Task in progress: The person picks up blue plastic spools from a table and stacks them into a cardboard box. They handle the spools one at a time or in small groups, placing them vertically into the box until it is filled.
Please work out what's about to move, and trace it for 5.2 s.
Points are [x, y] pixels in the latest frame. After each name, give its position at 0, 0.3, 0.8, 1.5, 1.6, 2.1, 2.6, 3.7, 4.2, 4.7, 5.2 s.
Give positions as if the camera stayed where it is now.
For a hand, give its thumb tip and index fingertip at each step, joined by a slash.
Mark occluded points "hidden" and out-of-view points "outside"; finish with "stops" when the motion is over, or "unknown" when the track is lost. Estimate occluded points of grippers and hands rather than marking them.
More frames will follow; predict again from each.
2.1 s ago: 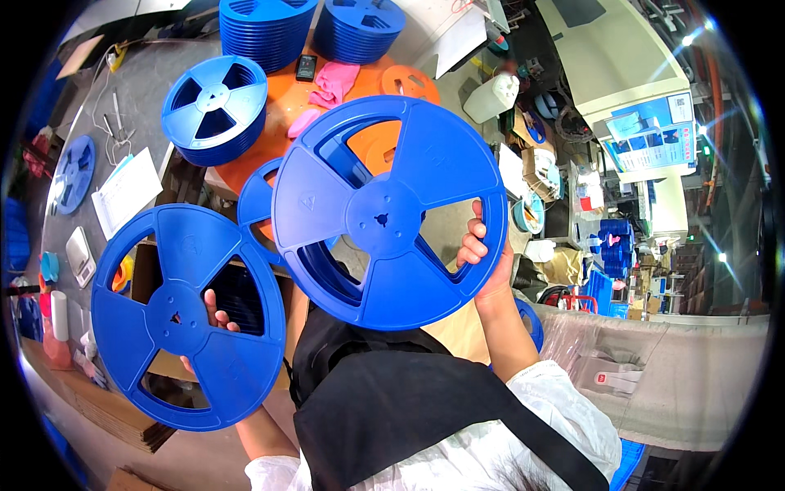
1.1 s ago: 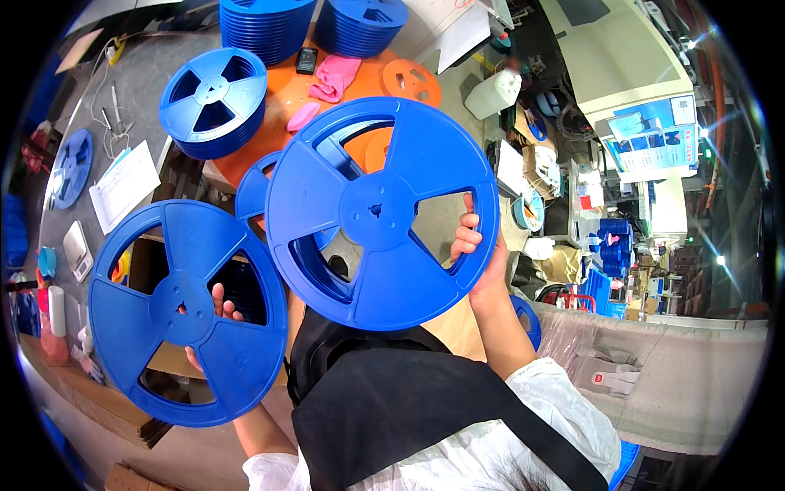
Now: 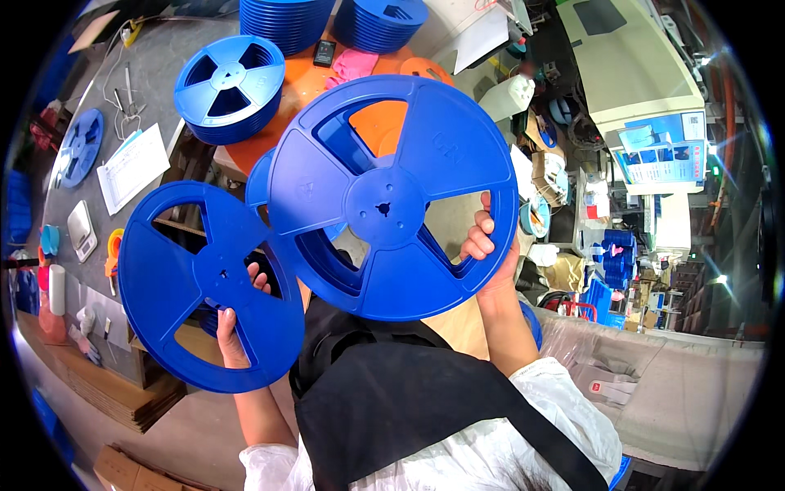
blue plastic spool: [218, 280] [216, 280] [226, 270] [269, 244] [250, 260] [205, 278] [192, 277] [222, 281] [214, 284] [241, 286] [286, 276]
blue plastic spool: [386, 205] [389, 205] [386, 192] [404, 180] [418, 186] [414, 197] [412, 196] [445, 187] [447, 180] [442, 179] [453, 189]
left hand: [227, 307]/[242, 267] [227, 308]/[238, 267] [241, 289]/[233, 259] [280, 272]/[303, 243] [248, 295]/[290, 260] [205, 320]/[239, 271] [197, 326]/[226, 271] [218, 325]/[251, 263] [211, 320]/[249, 268] [247, 330]/[273, 270] [280, 323]/[319, 266]
right hand: [519, 213]/[482, 193] [512, 212]/[484, 193] [500, 206]/[476, 183] [500, 228]/[456, 197] [523, 220]/[485, 192] [525, 222]/[498, 198] [522, 218]/[493, 195] [541, 218]/[516, 194] [544, 215]/[521, 188] [539, 208]/[515, 184] [545, 211]/[521, 191]

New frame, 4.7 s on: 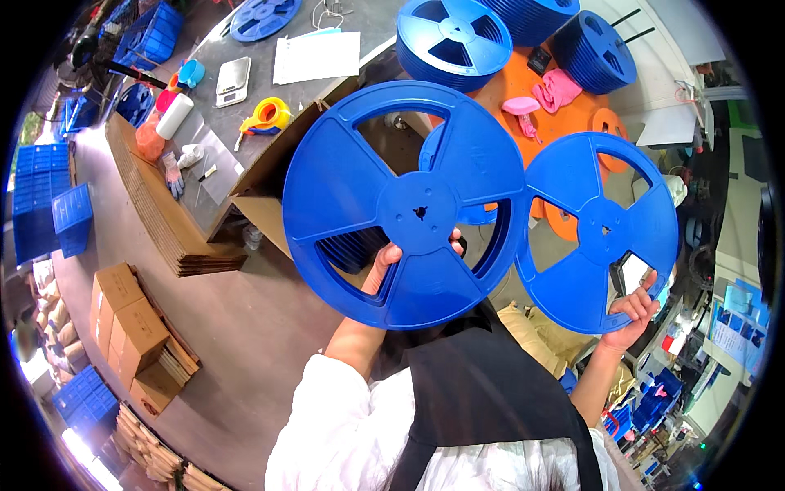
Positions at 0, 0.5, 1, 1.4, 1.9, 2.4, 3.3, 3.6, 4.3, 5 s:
blue plastic spool: [415, 210] [462, 229] [522, 290] [524, 297] [489, 253] [397, 185] [464, 211] [529, 233] [497, 210] [323, 260]
blue plastic spool: [604, 231] [605, 245] [616, 284] [606, 290] [589, 286] [575, 270] [542, 223] [531, 231] [494, 207] [329, 253]
left hand: [399, 251]/[448, 215] [440, 263]/[489, 237] [495, 289]/[534, 303] [504, 289]/[534, 312] [481, 254]/[508, 259] [406, 207]/[436, 199] [499, 240]/[495, 233] [536, 249]/[553, 249] [481, 218]/[518, 227] [338, 259]/[334, 248]
right hand: [657, 303]/[651, 272] [658, 308]/[652, 280] [625, 320]/[619, 305] [618, 326]/[610, 313] [630, 337]/[621, 316] [629, 327]/[625, 303] [525, 292]/[535, 257] [459, 280]/[488, 222] [577, 250]/[593, 230] [477, 286]/[477, 270]

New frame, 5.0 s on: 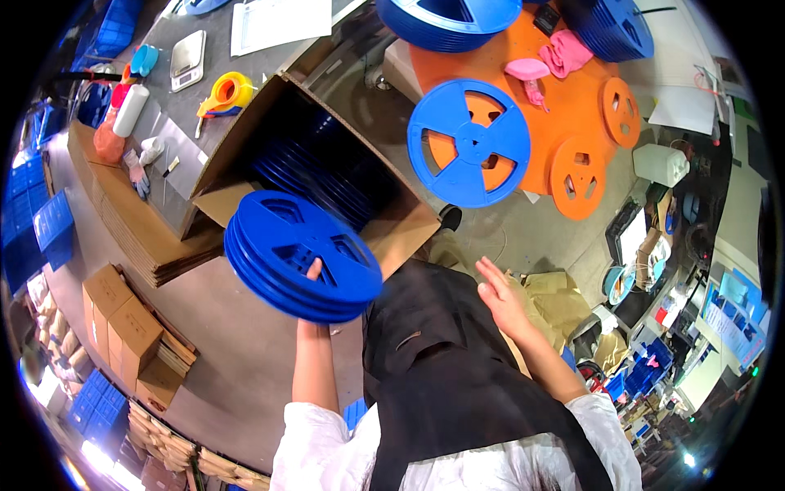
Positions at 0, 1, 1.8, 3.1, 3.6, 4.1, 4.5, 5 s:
blue plastic spool: [303, 258] [275, 203] hidden hidden hidden hidden hidden hidden
blue plastic spool: [309, 248] [283, 194] hidden hidden hidden hidden hidden hidden
blue plastic spool: [451, 6] [451, 6] [451, 6] [452, 14] [485, 18] [470, 134] [475, 145] [464, 180]
blue plastic spool: hidden hidden hidden [451, 20] [475, 33] [470, 134] [474, 145] [460, 179]
left hand: [318, 260]/[314, 244] [274, 239]/[282, 242] [346, 285]/[346, 281] [360, 276]/[355, 271] [342, 275]/[340, 268] [331, 263]/[330, 254] [294, 236]/[292, 221] [465, 234]/[482, 179]
right hand: [479, 286]/[478, 264] [475, 281]/[473, 265] [465, 102]/[472, 74] [481, 126]/[470, 117] [524, 289]/[511, 255] [634, 172]/[590, 174] [621, 181]/[596, 180] [598, 188]/[557, 201]

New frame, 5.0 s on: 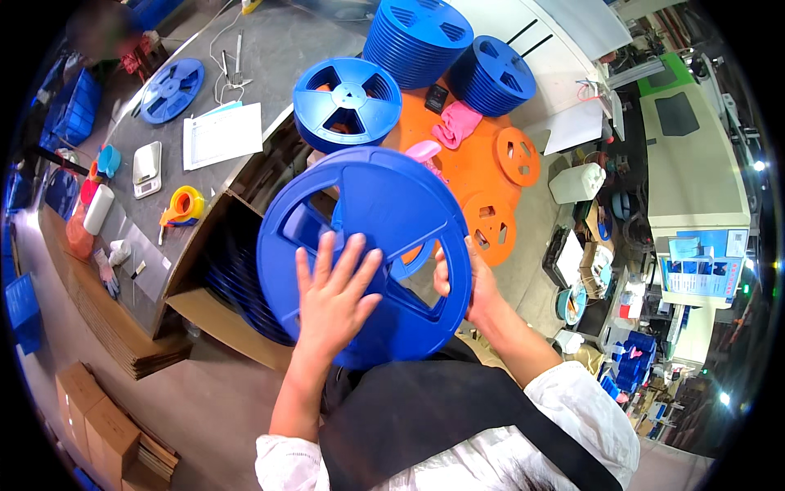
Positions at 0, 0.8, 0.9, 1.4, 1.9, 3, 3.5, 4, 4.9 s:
blue plastic spool: [363, 258] [362, 277] [362, 278] [354, 286] [387, 242] [279, 290] [243, 298] [203, 330] [304, 288]
blue plastic spool: [363, 258] [363, 279] [363, 280] [356, 286] [388, 242] [432, 225] [420, 222] [402, 217] [315, 282]
left hand: [375, 296]/[376, 254] [378, 297]/[380, 266] [379, 299]/[378, 267] [421, 278]/[405, 228] [293, 331]/[284, 306] [271, 312]/[311, 266] [242, 330]/[273, 275] [213, 364]/[217, 314] [289, 315]/[335, 268]
right hand: [470, 234]/[440, 255] [462, 252]/[434, 282] [459, 250]/[431, 280] [455, 252]/[428, 286] [496, 226]/[473, 239] [499, 228]/[470, 220] [512, 229]/[489, 219] [512, 225]/[484, 217] [439, 237]/[423, 211]

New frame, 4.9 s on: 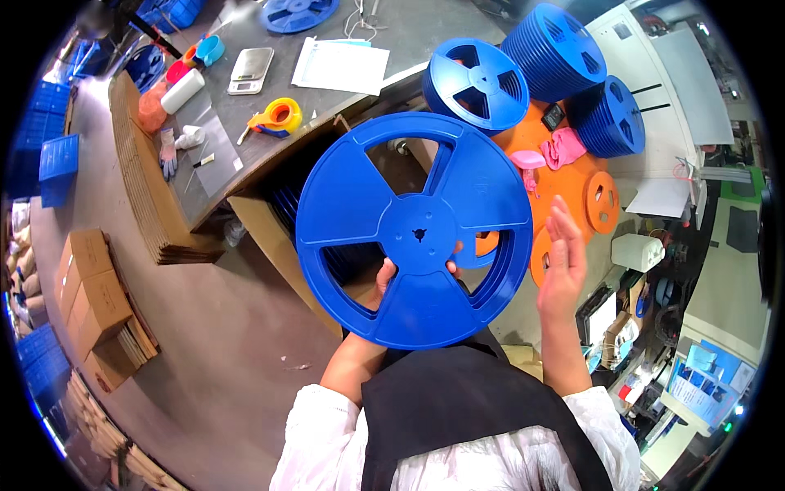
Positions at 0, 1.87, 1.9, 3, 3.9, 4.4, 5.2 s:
blue plastic spool: [418, 233] [276, 242] [276, 240] hidden hidden hidden hidden
blue plastic spool: [418, 233] [283, 236] [283, 234] hidden hidden hidden hidden
blue plastic spool: [481, 81] [481, 81] [481, 81] [481, 81] [467, 110] [419, 205] [400, 205]
left hand: [380, 254]/[440, 228] [285, 242]/[289, 234] [285, 240]/[289, 232] [346, 324]/[348, 322] [355, 329]/[354, 326] [337, 298]/[336, 291] [363, 241]/[340, 216]
right hand: [558, 239]/[551, 210] [458, 273]/[452, 268] [458, 273]/[452, 268] [476, 154]/[474, 131] [473, 156]/[475, 145] [513, 206]/[501, 208] [488, 212]/[472, 215]

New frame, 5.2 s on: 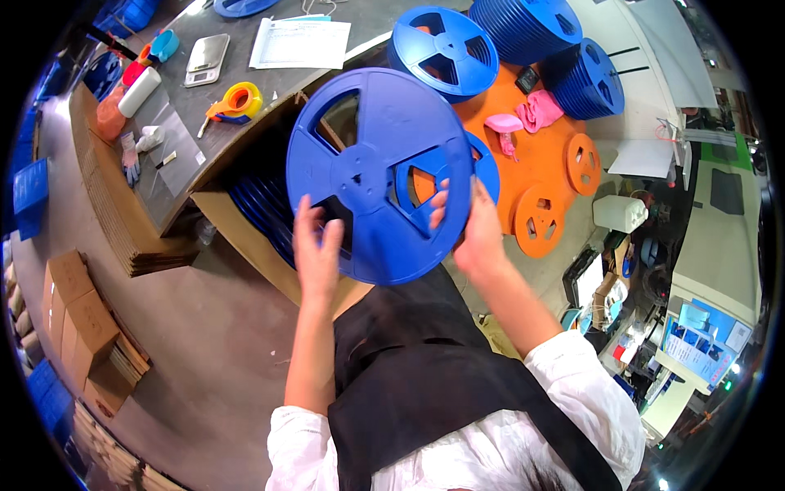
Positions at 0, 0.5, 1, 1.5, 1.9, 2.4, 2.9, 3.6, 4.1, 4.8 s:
blue plastic spool: [368, 178] [326, 226] [302, 216] [251, 249] [244, 231] hidden hidden hidden hidden hidden
blue plastic spool: [449, 179] [449, 179] [449, 179] [449, 179] [449, 179] [449, 179] [452, 194] [488, 324] [550, 375] [502, 422]
left hand: [333, 223]/[305, 199] [317, 251]/[367, 219] [296, 241]/[343, 211] [258, 257]/[258, 253] [247, 237]/[254, 235] [255, 276]/[254, 270] [371, 249]/[372, 240] [454, 268]/[479, 276] [549, 372]/[561, 358] [482, 398]/[489, 383]
right hand: [467, 178]/[449, 183] [482, 217]/[484, 176] [478, 194]/[468, 177] [414, 245]/[414, 228] [419, 247]/[417, 233] [417, 243]/[428, 212] [417, 237]/[423, 220] [548, 327]/[526, 325] [558, 417]/[558, 410] [505, 438]/[505, 435]

